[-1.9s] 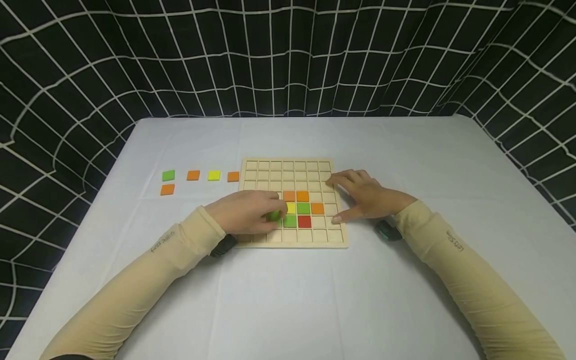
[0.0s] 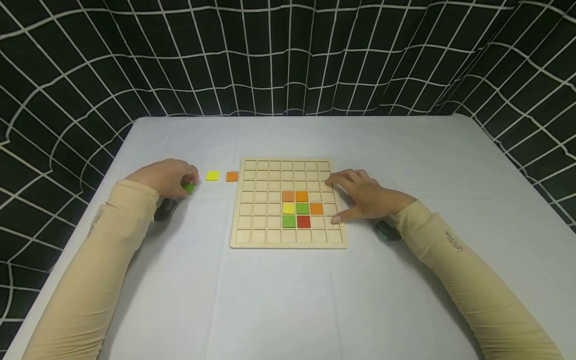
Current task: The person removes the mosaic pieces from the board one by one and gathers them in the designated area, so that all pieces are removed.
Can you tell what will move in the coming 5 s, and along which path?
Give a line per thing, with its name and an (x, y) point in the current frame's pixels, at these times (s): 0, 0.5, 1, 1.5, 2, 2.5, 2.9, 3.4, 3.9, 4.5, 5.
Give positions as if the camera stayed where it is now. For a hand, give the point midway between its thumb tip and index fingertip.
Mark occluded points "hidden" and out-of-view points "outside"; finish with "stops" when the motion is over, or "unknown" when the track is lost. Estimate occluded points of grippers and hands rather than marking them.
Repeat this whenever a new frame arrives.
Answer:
green square tile: (289, 221) (289, 221) (289, 221) (291, 224) (290, 222) (280, 212) (220, 190) (210, 189) stops
left hand: (196, 190) (249, 192) (294, 225) (297, 225) (296, 225) (286, 214) (227, 193) (217, 191) (218, 192) (217, 190) (251, 197)

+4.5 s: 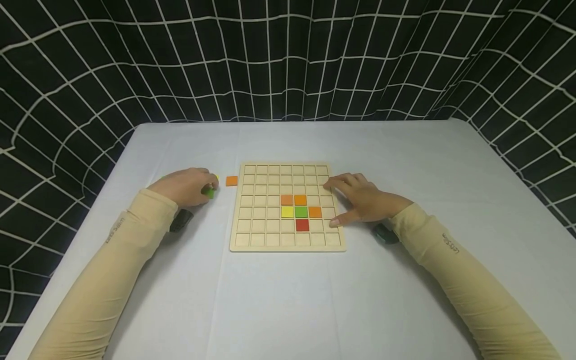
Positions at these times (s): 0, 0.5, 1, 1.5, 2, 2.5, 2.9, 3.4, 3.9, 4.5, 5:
left hand: (217, 194) (250, 200) (289, 221) (290, 224) (290, 222) (289, 223) (291, 220) (290, 213) (290, 212) (289, 208) (293, 210)

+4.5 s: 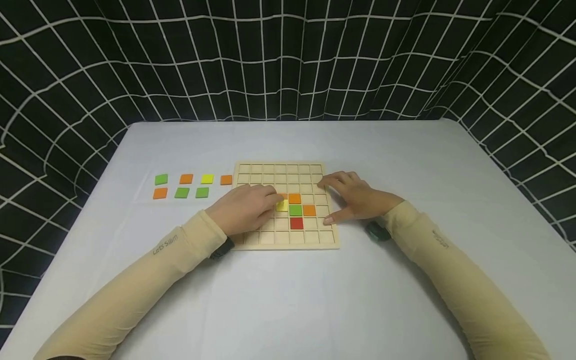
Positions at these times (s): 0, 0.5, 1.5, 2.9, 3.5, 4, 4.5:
yellow square tile: (283, 206) (283, 206) (231, 183) (226, 188) stops
left hand: (283, 206) (287, 209) (235, 188) (227, 190) (271, 193) (289, 197) (294, 200)

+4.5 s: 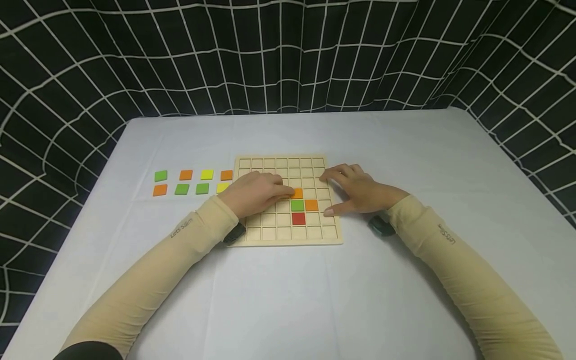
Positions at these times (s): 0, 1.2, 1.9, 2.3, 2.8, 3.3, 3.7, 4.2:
light orange square tile: (285, 196) (265, 183) (224, 195) (221, 200) (221, 202) (221, 203) hidden hidden
left hand: (295, 196) (273, 189) (232, 193) (226, 204) (228, 205) (230, 204) (236, 199) (285, 193)

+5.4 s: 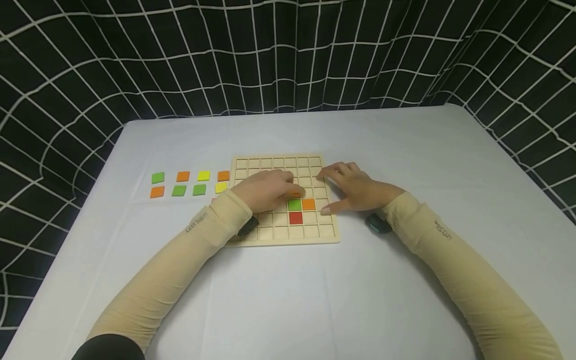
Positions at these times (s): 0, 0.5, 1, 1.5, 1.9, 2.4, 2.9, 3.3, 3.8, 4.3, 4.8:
orange square tile: (294, 195) (292, 192) (261, 183) (212, 218) stops
left hand: (301, 198) (302, 195) (268, 187) (218, 222) (221, 222) (222, 220) (264, 213) (298, 212) (304, 224) stops

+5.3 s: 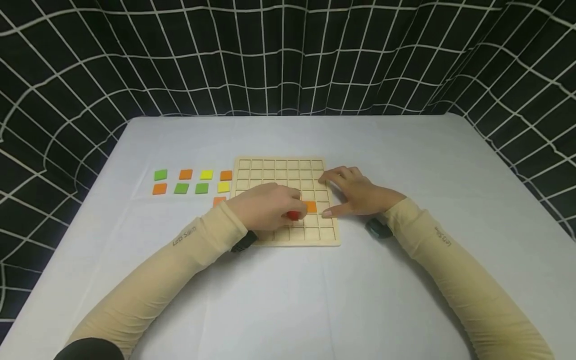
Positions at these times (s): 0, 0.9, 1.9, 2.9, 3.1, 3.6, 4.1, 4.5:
red square tile: (293, 215) (199, 202) (199, 202) (199, 202) (199, 202) (199, 202) (199, 202) hidden
green square tile: (297, 207) (297, 207) (297, 207) (297, 207) (297, 207) (297, 209) (291, 203) (216, 190)
left hand: (300, 222) (207, 210) (210, 205) (299, 203) (302, 208) (304, 210) (301, 206) (225, 198)

